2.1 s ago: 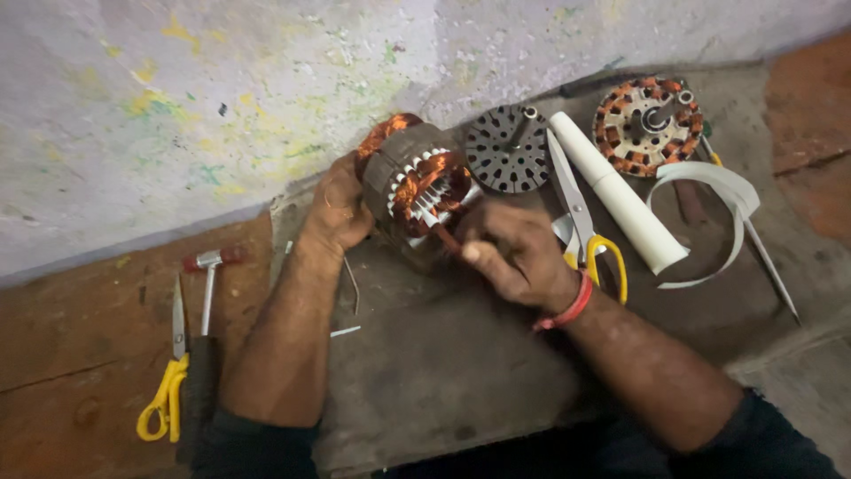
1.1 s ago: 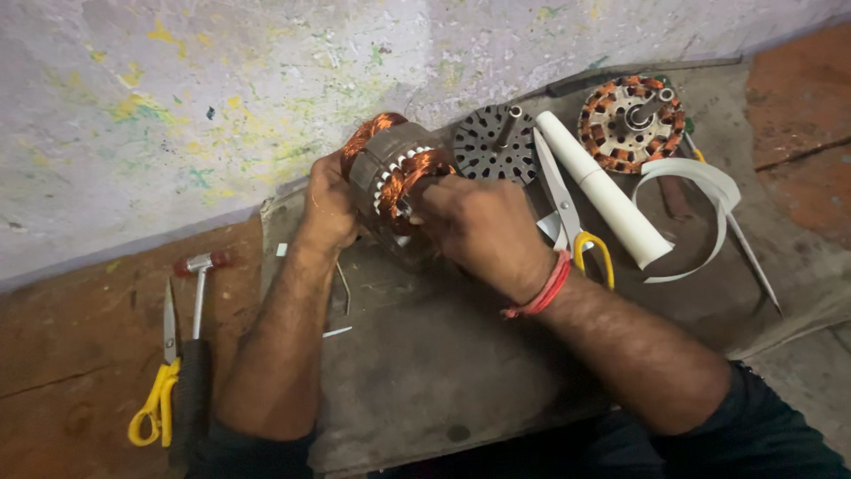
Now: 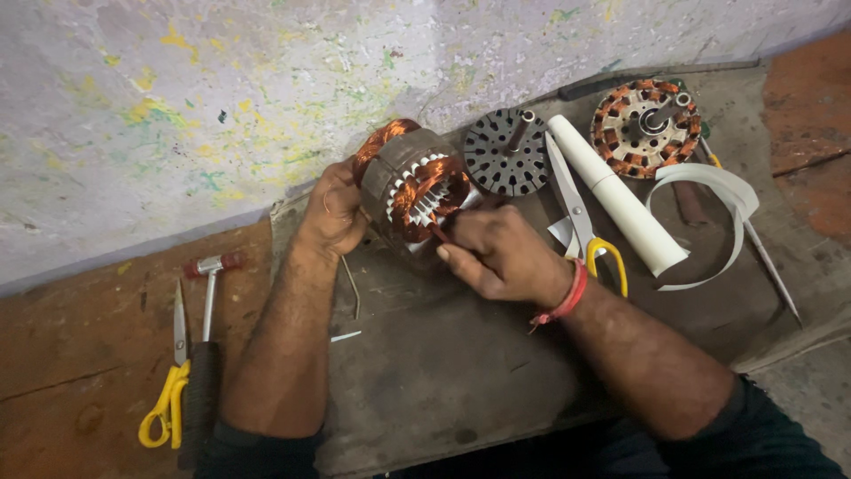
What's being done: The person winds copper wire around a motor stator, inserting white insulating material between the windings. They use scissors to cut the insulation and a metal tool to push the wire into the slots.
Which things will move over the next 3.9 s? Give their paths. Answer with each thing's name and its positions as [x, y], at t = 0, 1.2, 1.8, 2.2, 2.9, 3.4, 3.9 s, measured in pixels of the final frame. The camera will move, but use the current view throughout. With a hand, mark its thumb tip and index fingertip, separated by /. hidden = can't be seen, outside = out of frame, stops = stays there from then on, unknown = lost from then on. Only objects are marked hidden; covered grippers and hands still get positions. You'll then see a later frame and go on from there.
loose copper wire coil: [441, 234] [443, 250] [442, 241] [445, 236] [434, 237] [445, 246] [480, 259]
left hand: [367, 197]/[386, 168] [380, 189]/[394, 163] [369, 194]/[388, 172] [370, 189]/[388, 175] [370, 197]/[393, 172] [267, 157]/[231, 119] [398, 203]/[374, 137]
right hand: [444, 253]/[467, 255] [422, 212]/[449, 150] [433, 252]/[452, 241] [451, 245]/[471, 250] [439, 258]/[446, 238] [438, 266]/[439, 226] [479, 324]/[498, 319]

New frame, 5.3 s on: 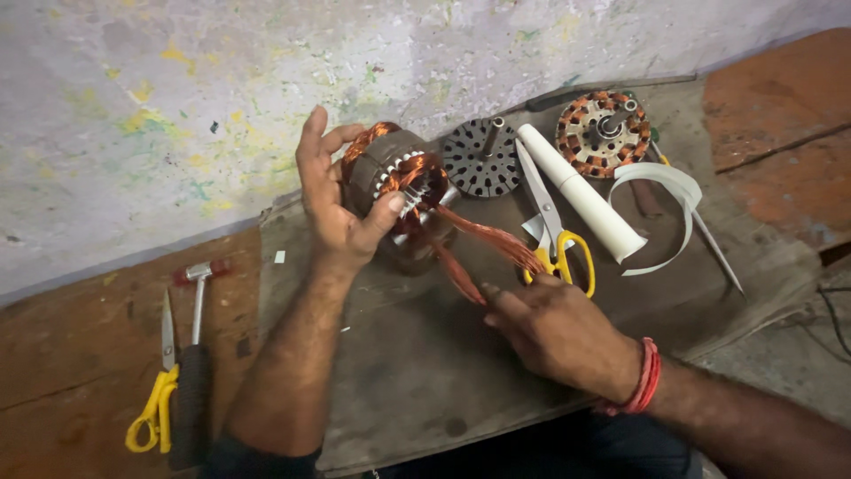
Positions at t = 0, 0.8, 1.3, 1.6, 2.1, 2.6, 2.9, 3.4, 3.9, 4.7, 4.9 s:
left hand: [395, 199]/[318, 118] [355, 177]/[321, 117] [353, 148]/[375, 141] [371, 143]/[391, 137] [375, 149]/[392, 138] [359, 151]/[386, 144] [377, 171]/[396, 155] [351, 189]/[374, 166] [374, 152]/[392, 155] [344, 196]/[380, 148] [362, 171]/[373, 144]
right hand: [495, 329]/[487, 285] [496, 350]/[483, 319] [482, 341]/[497, 319] [484, 340]/[487, 311] [486, 341]/[489, 309] [492, 336]/[492, 303] [493, 335]/[494, 305] [497, 332]/[494, 301] stops

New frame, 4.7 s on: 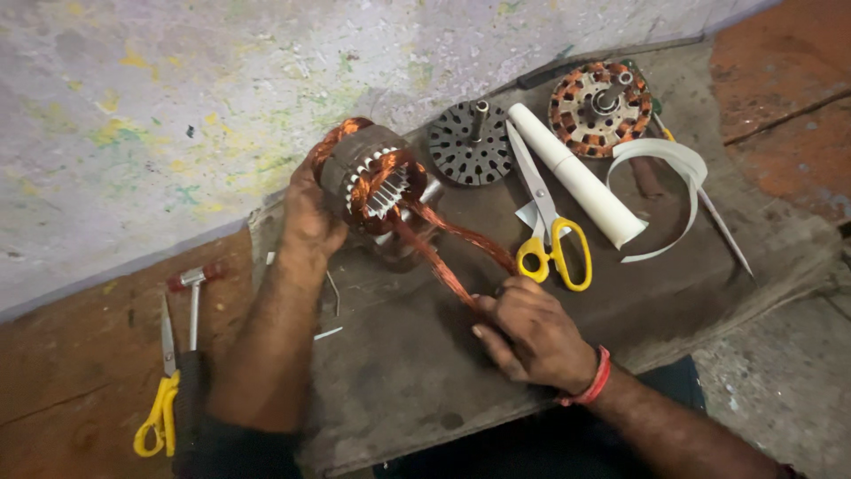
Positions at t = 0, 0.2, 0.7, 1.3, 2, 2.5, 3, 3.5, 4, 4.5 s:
loose copper wire coil: [455, 261] [455, 259] [453, 261] [456, 258] [440, 270] [436, 271] [406, 253] [408, 228] [409, 238] [446, 282]
left hand: [310, 196]/[348, 141] [332, 167]/[344, 136] [335, 147]/[358, 138] [326, 172]/[356, 148] [367, 199]/[354, 138] [374, 183]/[381, 143] [342, 184]/[346, 129] [349, 176]/[366, 136] [348, 176]/[365, 135] [342, 172]/[366, 135]
right hand: [477, 331]/[476, 303] [479, 330]/[478, 301] [478, 330]/[477, 301] [478, 330]/[476, 299] [410, 194]/[418, 199] [419, 206]/[424, 212] [442, 248]/[449, 210] [404, 223]/[394, 239] [422, 245]/[424, 231] [428, 208]/[429, 222]

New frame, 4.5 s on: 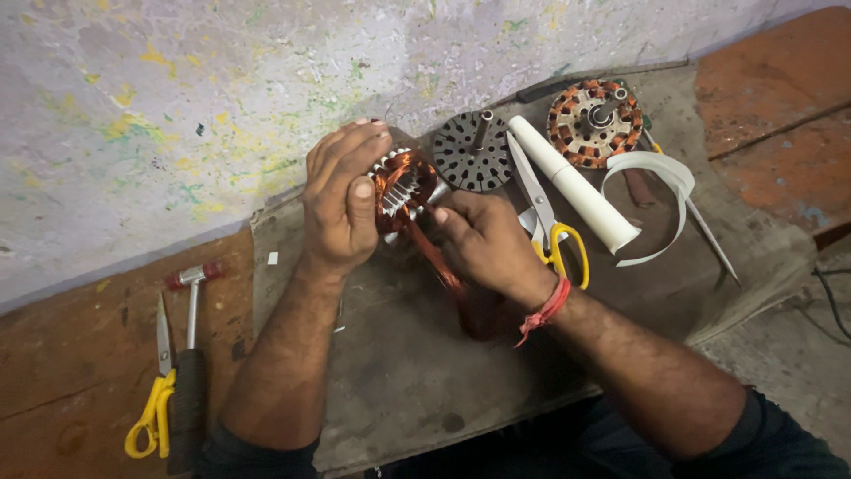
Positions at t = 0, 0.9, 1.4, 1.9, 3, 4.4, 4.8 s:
motor stator with copper windings: [400, 177] [374, 180] [378, 183] [379, 181] [381, 174] stops
loose copper wire coil: [455, 282] [460, 277] [464, 279] [462, 280] [465, 277] [483, 279] [483, 243]
left hand: [364, 171]/[386, 138] [341, 192]/[361, 164] [349, 206]/[357, 158] [349, 170]/[359, 145] [295, 140]/[317, 134] [401, 217]/[401, 209] [526, 349]/[512, 313]
right hand: [438, 211]/[438, 224] [454, 221]/[453, 225] [463, 231]/[461, 231] [462, 231]/[459, 229] [464, 229]/[461, 229] [531, 281]/[518, 282] [597, 245]/[564, 232]

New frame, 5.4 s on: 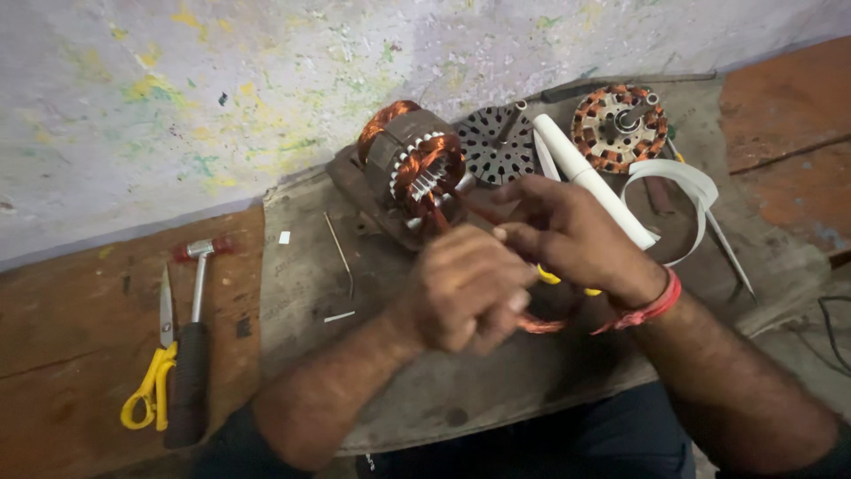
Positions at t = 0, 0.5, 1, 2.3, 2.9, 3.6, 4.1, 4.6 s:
loose copper wire coil: [521, 286] [509, 231] [516, 231] [437, 248] [428, 244] [430, 238] [434, 233] [435, 240]
left hand: [519, 289]/[531, 274] [506, 246]/[512, 197] [498, 219]/[501, 223] [348, 157]/[349, 136] [405, 142]/[437, 130] [412, 153]/[442, 133] [411, 153]/[436, 132] [412, 163]/[449, 133]
right hand: [500, 231]/[491, 203] [517, 244]/[514, 223] [565, 230]/[554, 192] [456, 193]/[461, 194] [442, 176]/[452, 173] [439, 172]/[451, 174] [464, 209]/[450, 176] [452, 202]/[447, 180]

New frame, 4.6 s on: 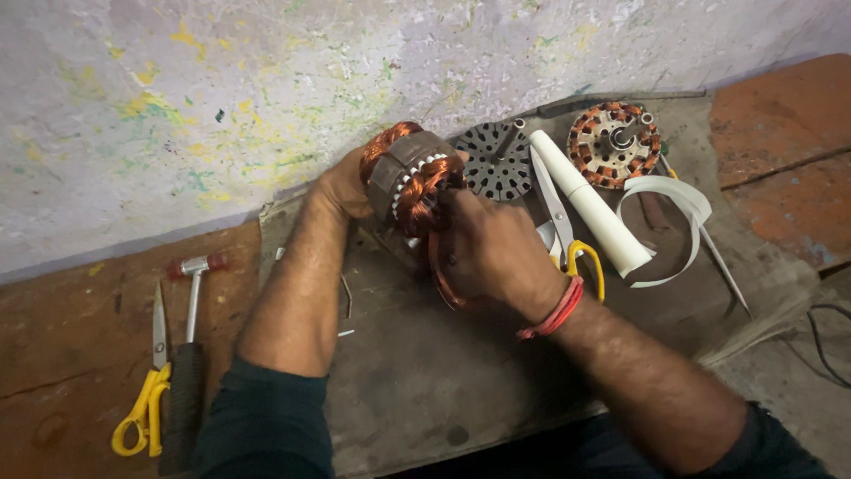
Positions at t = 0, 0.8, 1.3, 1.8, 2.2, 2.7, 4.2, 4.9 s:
loose copper wire coil: [437, 262] [438, 248] [438, 244] [440, 246] [434, 245] [440, 254] stops
left hand: [415, 186]/[451, 156] [370, 133]/[404, 135] [393, 142]/[413, 145] [408, 140]/[431, 143] [377, 124]/[414, 133] [390, 144]/[409, 135] [426, 210]/[445, 157] [402, 199]/[396, 141]
right hand: [454, 225]/[449, 203] [452, 237]/[449, 199] [442, 225]/[452, 207] [441, 229]/[442, 198] [445, 228]/[430, 192] [473, 260]/[452, 201] [469, 233]/[464, 209] [467, 225]/[462, 208]

